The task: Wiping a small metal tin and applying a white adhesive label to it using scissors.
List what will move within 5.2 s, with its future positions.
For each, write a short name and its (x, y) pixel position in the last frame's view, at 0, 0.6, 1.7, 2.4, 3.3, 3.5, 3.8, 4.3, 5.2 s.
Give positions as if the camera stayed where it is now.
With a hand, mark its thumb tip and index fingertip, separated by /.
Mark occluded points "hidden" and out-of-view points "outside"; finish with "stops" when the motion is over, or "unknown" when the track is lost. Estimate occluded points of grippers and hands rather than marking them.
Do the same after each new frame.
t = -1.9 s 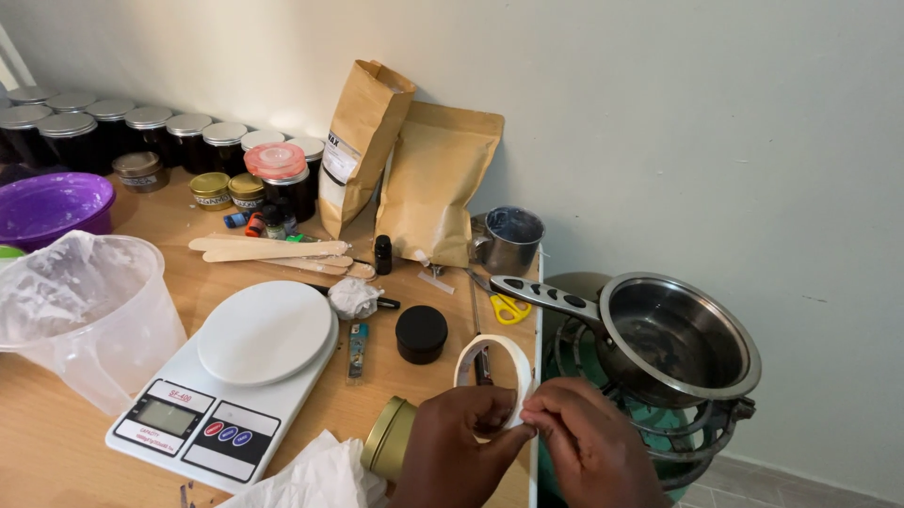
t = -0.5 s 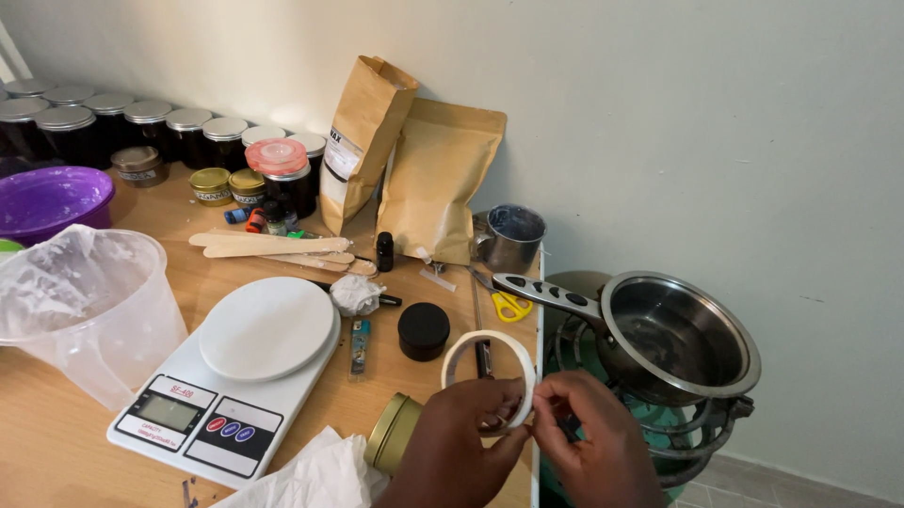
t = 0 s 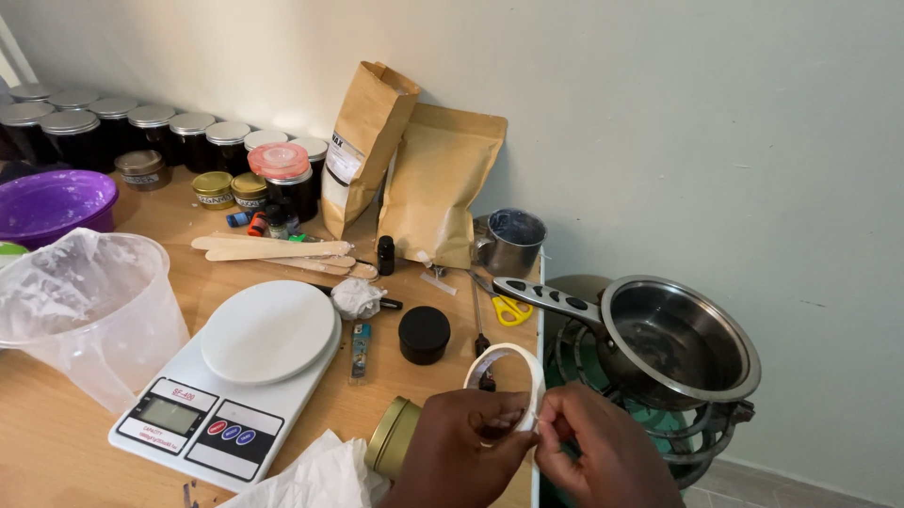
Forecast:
white tape roll: (504, 392) (505, 400) hidden hidden (494, 492) (500, 488) (500, 487) (505, 487) (517, 487)
yellow-handled scissors: (501, 301) (501, 301) (501, 301) (493, 299) (578, 415) (616, 435) (618, 454) (629, 463) (605, 462)
left hand: (533, 434)/(537, 434) (555, 466)/(531, 358) (547, 427)/(546, 448) (523, 406)/(526, 430) (526, 403)/(526, 411) (525, 410)/(532, 405) (527, 420)/(534, 411) (531, 432)/(536, 403) (534, 422)/(543, 422)
right hand: (545, 435)/(546, 434) (540, 407)/(534, 408) (548, 422)/(542, 423) (504, 330)/(499, 320) (596, 447)/(585, 430) (620, 499)/(607, 417) (643, 502)/(620, 444) (664, 499)/(631, 451) (652, 505)/(613, 439)

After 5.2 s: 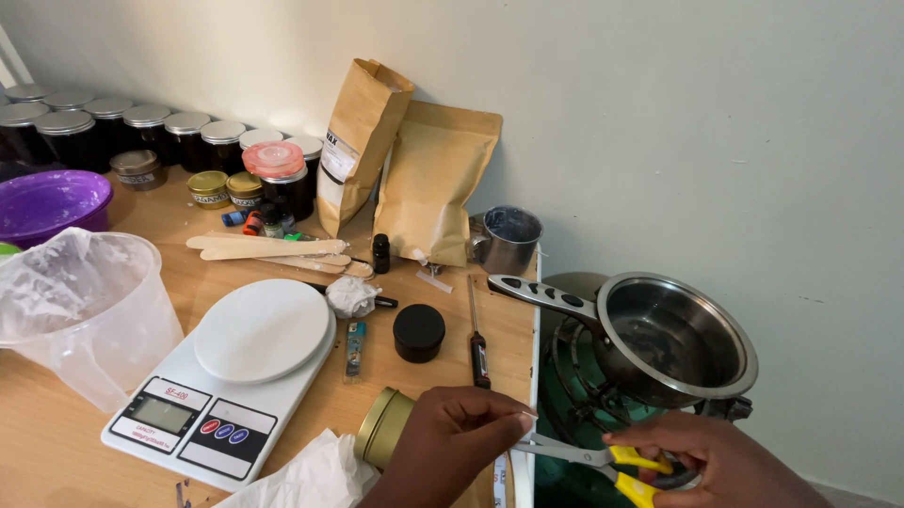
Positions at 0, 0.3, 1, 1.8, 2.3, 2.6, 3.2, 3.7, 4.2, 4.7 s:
yellow-handled scissors: (600, 459) (596, 453) (587, 461) (586, 459) (585, 459) (585, 458) (586, 458) (599, 451) (589, 453) (580, 448)
left hand: (527, 419)/(536, 419) (532, 425)/(540, 426) (530, 425)/(537, 433) (525, 419)/(533, 426) (525, 419)/(532, 426) (524, 418)/(530, 429) (521, 411)/(527, 426) (512, 394)/(521, 398) (508, 390)/(518, 402) (506, 391)/(511, 403)
right hand: (648, 502)/(609, 436) (639, 491)/(602, 426) (631, 501)/(592, 435) (627, 502)/(590, 438) (628, 499)/(587, 438) (626, 500)/(587, 438) (627, 490)/(586, 441) (634, 491)/(600, 441) (633, 489)/(592, 430) (620, 481)/(585, 422)

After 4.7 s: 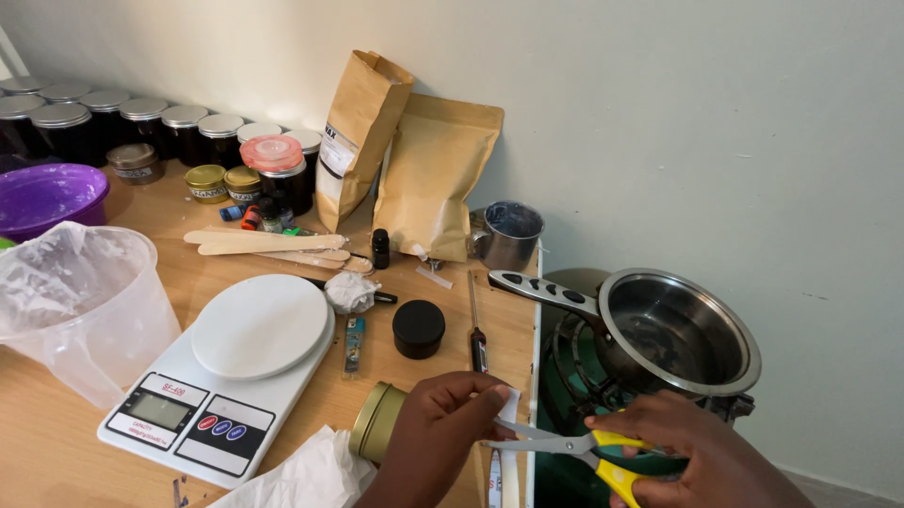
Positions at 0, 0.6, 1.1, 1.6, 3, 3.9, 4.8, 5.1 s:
yellow-handled scissors: (581, 446) (579, 449) (582, 452) (581, 452) (594, 448) (569, 449) (597, 370) (576, 365)
small white tape scrap: hidden hidden hidden hidden (501, 389) (508, 407) stops
left hand: (507, 388)/(512, 401) (503, 386)/(513, 402) (501, 384)/(513, 398) (498, 382)/(507, 394) (483, 366)/(503, 389) (502, 398)/(510, 422) (502, 401)/(512, 414) (492, 421)/(517, 410)
right hand: (621, 479)/(586, 419) (621, 483)/(585, 422) (620, 485)/(586, 426) (619, 487)/(588, 431) (630, 494)/(595, 415) (629, 437)/(550, 490) (547, 407)/(569, 359) (525, 406)/(560, 354)

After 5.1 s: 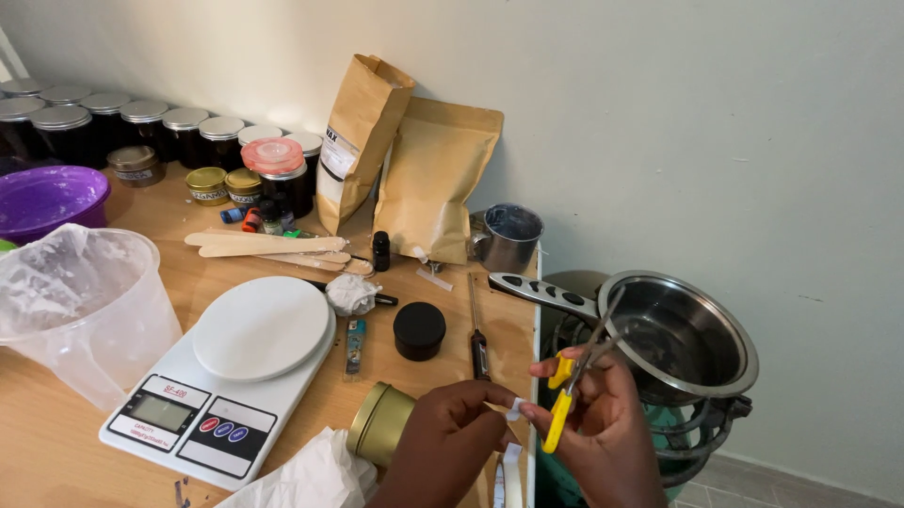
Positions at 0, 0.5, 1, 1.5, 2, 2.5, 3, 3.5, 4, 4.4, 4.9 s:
white tape roll: (507, 481) (501, 480) (497, 480) (508, 477) (509, 471) (512, 448) (509, 425) (518, 439) stops
yellow-handled scissors: (579, 368) (563, 367) (522, 371) (537, 414) (527, 406) (564, 396) (628, 415) (637, 444) (613, 435) stops
left hand: (496, 424)/(521, 413) (503, 407)/(516, 396) (497, 397)/(512, 400) (491, 410)/(514, 395) (520, 446)/(525, 405) (548, 489)/(533, 411) (547, 465)/(530, 388) (551, 492)/(542, 400) (555, 484)/(533, 397) stops
right hand: (529, 409)/(563, 357) (528, 402)/(545, 374) (522, 408)/(539, 368) (531, 441)/(536, 392) (533, 438)/(533, 389) (554, 426)/(562, 377) (638, 481)/(627, 392) (681, 475)/(649, 416) (660, 464)/(619, 411) (655, 457)/(617, 411) (652, 461)/(615, 414)

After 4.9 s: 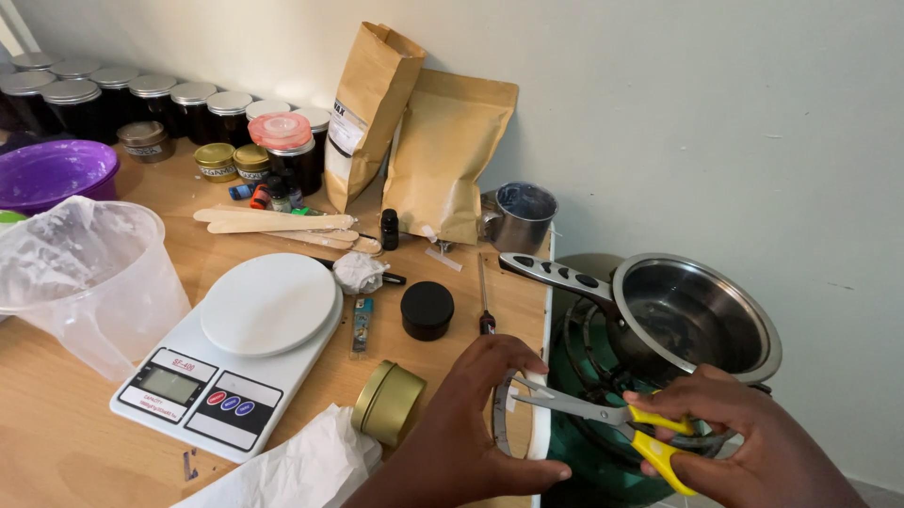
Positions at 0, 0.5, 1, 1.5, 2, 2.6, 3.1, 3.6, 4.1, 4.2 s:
white tape roll: (521, 418) (522, 419) (519, 416) (520, 410) (518, 418) (503, 410) (507, 406) (514, 413) (516, 417) (520, 430)
yellow-handled scissors: (619, 416) (622, 417) (622, 418) (641, 398) (558, 387) (458, 406) (431, 378) stops
left hand: (563, 471)/(543, 380) (565, 473)/(546, 381) (560, 470)/(543, 379) (561, 463)/(539, 374) (562, 470)/(532, 372) (548, 457)/(540, 356) (542, 449)/(538, 347) (543, 457)/(540, 354) (522, 448)/(554, 369) (544, 477)/(557, 399)
right hand: (663, 446)/(625, 398) (668, 448)/(629, 398) (661, 451)/(633, 400) (651, 448)/(638, 377) (551, 436)/(546, 403) (513, 440)/(504, 434) (566, 390)/(551, 372) (556, 388)/(556, 407) (572, 398)/(569, 426) (582, 389)/(580, 409)

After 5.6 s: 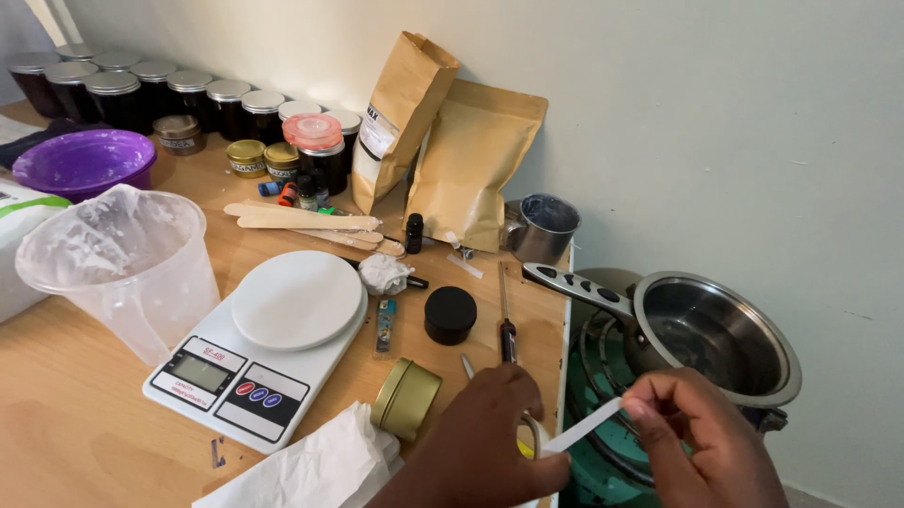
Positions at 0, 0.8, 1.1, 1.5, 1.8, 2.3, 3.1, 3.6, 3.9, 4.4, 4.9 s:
white tape roll: (520, 452) (488, 452) (493, 448) (485, 445) (496, 437) (486, 449) (509, 484) (501, 486) (497, 486) (491, 480) (492, 472)
yellow-handled scissors: (473, 375) (473, 375) (513, 444) (578, 408) (614, 396) (620, 439) (591, 452) (585, 456) (584, 455) (586, 453) (586, 426)
long white tape strip: hidden hidden hidden hidden hidden hidden hidden hidden hidden (520, 382) (476, 316)
left hand: (566, 460)/(539, 427) (514, 350)/(530, 357) (504, 343)/(522, 358) (504, 336)/(514, 362) (497, 334)/(520, 347) (502, 340)/(521, 367) (539, 369)/(555, 383) (535, 365)/(552, 381) (533, 363)/(549, 378) (526, 358)/(542, 373) (504, 351)/(491, 309)
right hand: (632, 390)/(626, 417) (536, 449)/(540, 453) (510, 481)/(530, 457) (574, 445)/(568, 441) (609, 426)/(603, 402) (660, 497)/(621, 414) (624, 496)/(581, 434) (617, 493)/(573, 440) (616, 494)/(575, 440) (615, 485)/(572, 437) (594, 471)/(568, 420)

